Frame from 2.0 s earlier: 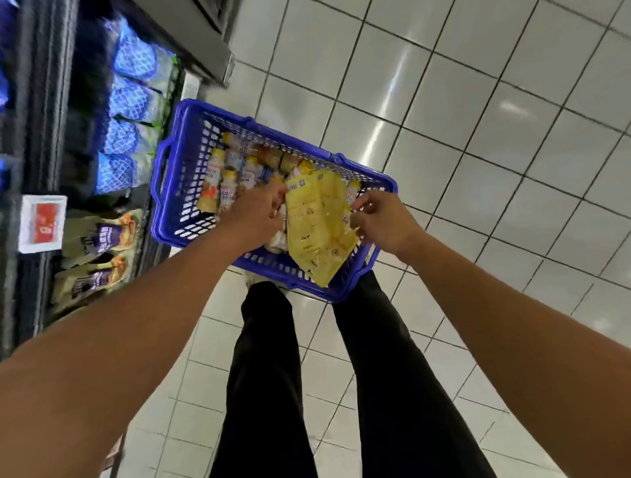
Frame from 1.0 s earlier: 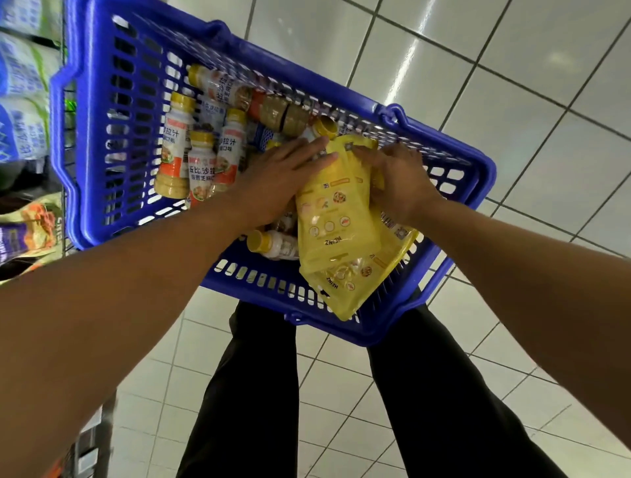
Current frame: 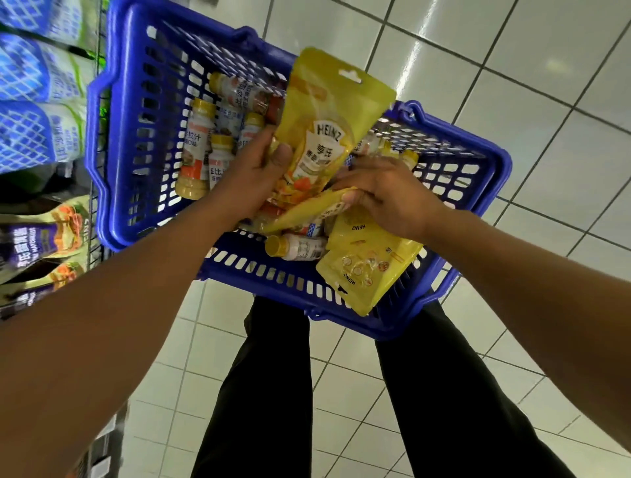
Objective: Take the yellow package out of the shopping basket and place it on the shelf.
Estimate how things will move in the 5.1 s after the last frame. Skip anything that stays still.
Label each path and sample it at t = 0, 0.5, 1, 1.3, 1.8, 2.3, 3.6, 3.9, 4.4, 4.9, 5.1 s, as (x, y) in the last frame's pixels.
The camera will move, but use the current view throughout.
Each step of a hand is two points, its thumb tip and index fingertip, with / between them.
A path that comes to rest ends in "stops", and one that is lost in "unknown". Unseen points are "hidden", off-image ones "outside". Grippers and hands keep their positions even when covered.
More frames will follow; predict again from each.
yellow Heinz dressing pouch: (320, 133) (196, 120) hidden hidden hidden hidden hidden hidden hidden hidden hidden
yellow Heinz dressing pouch: (311, 210) (354, 208) hidden hidden hidden hidden hidden hidden hidden hidden hidden
left hand: (289, 142)/(295, 131) (249, 201)/(248, 149) unknown
right hand: (346, 194)/(338, 189) (420, 208)/(357, 189) unknown

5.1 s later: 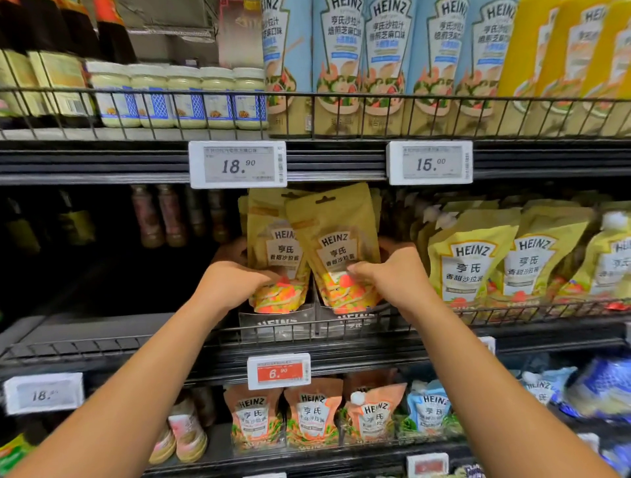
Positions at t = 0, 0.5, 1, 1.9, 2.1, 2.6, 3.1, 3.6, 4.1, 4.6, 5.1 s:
yellow Heinz dressing pouch: (277, 251) (270, 262) (273, 261) (262, 255) stops
yellow Heinz dressing pouch: (337, 250) (352, 261) (349, 261) (348, 260) (348, 260) (348, 260) (348, 260) hidden hidden hidden hidden
left hand: (282, 280)/(273, 264) (268, 253)/(263, 226) (273, 255)/(260, 226) (294, 293)/(293, 276) (348, 326)/(351, 316) (413, 416)/(420, 407) outside outside outside outside outside
right hand: (348, 265)/(354, 254) (378, 258)/(378, 252) (371, 263)/(369, 252) (391, 298)/(395, 286) (408, 328)/(411, 323) (498, 450)/(497, 450) outside outside outside outside outside

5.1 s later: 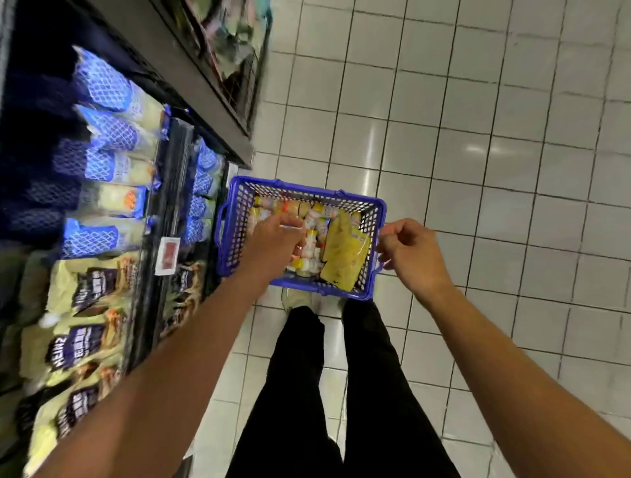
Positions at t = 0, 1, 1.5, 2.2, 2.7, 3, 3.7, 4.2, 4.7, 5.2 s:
yellow Heinz dressing pouch: (340, 237) (337, 234) (332, 223) (319, 218) (311, 196) (293, 202) hidden hidden hidden hidden
yellow Heinz dressing pouch: (346, 262) (340, 261) (335, 245) (351, 228) (363, 209) (386, 183) hidden hidden hidden hidden
left hand: (300, 234)/(304, 226) (324, 256)/(335, 229) (328, 239)/(333, 229) (336, 228)/(336, 224) (324, 203)/(320, 199) (296, 211)/(306, 212) unknown
right hand: (385, 227)/(379, 238) (357, 267)/(343, 241) (347, 246)/(345, 227) (349, 231)/(346, 230) (361, 209)/(354, 209) (387, 197)/(366, 203) unknown

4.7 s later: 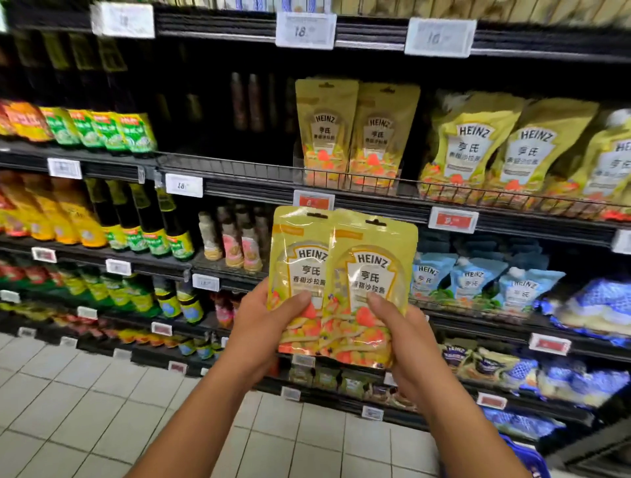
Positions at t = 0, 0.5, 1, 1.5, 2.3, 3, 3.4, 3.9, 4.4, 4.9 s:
yellow Heinz dressing pouch: (302, 279) (320, 163) (320, 104) (323, 112) (320, 133) (320, 138) (320, 136) (319, 131) (319, 131) hidden
yellow Heinz dressing pouch: (369, 289) (399, 181) (396, 121) (386, 109) (372, 122) (380, 138) (379, 139) (377, 134) (377, 134) hidden
left hand: (308, 294)/(307, 278) (321, 171)/(318, 165) (322, 106)/(316, 103) (327, 123)/(321, 112) (324, 146)/(311, 124) (317, 134)/(306, 123) (316, 132)/(297, 121) (330, 145)/(325, 135) (444, 193)/(445, 200) (619, 292)/(617, 299)
right hand: (368, 298)/(356, 290) (397, 187)/(387, 192) (395, 130)/(394, 125) (382, 114)/(386, 115) (372, 140)/(391, 125) (379, 145)/(401, 148) (379, 151)/(418, 137) (389, 176)/(408, 164) (473, 228)/(486, 218) outside

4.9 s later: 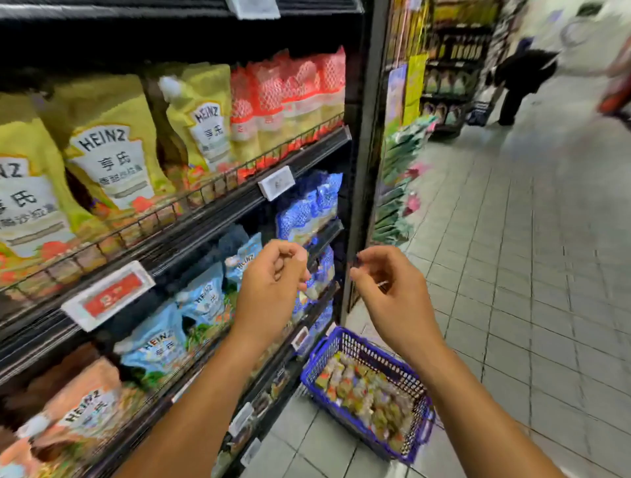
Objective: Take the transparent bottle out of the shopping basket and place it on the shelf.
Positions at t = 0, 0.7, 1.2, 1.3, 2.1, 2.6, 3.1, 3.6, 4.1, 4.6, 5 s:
clear dressing bottle with yellow cap: hidden hidden (366, 403) (366, 403) (366, 403) (367, 402) (373, 403) (374, 381) (384, 348) (383, 325) (394, 327)
clear dressing bottle with yellow cap: hidden (398, 405) (398, 405) (398, 405) (398, 405) (397, 401) (394, 401) (402, 401) (419, 368) (424, 329) (431, 302)
left hand: (302, 251)/(305, 260) (392, 252)/(394, 257) (379, 270)/(381, 273) (375, 283)/(377, 286) (372, 382)/(373, 382) (370, 411)/(364, 406) (375, 409)/(372, 398) (381, 380)/(380, 379) (395, 348)/(391, 348) (389, 317)/(391, 320) (398, 319)/(390, 316)
right hand: (351, 271)/(354, 261) (438, 276)/(440, 269) (425, 296)/(426, 293) (423, 307)/(424, 303) (403, 395)/(403, 397) (389, 401)/(394, 411) (386, 395)/(391, 404) (394, 401)/(396, 402) (410, 369)/(415, 368) (420, 328)/(415, 328) (432, 304)/(426, 311)

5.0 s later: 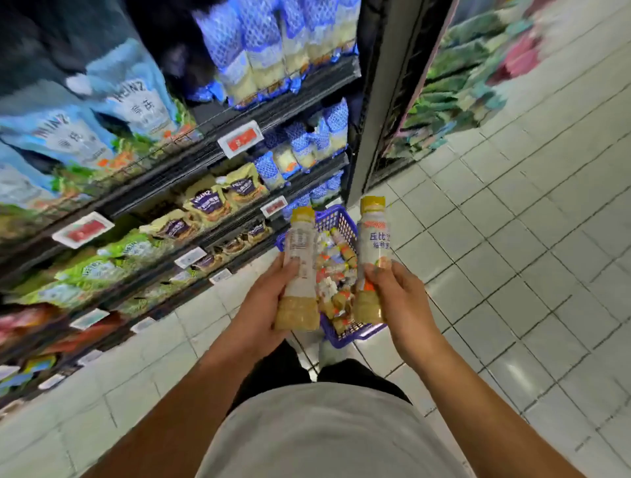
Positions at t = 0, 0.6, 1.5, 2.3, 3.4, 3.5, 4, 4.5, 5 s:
clear dressing bottle with yellow cap: (300, 269) (87, 423) outside outside hidden hidden hidden hidden hidden
clear dressing bottle with yellow cap: (373, 260) (140, 377) outside outside hidden hidden hidden hidden hidden
left hand: (301, 265)/(312, 250) (92, 439)/(76, 379) outside unknown
right hand: (366, 267)/(358, 268) (136, 390)/(129, 395) outside outside unknown

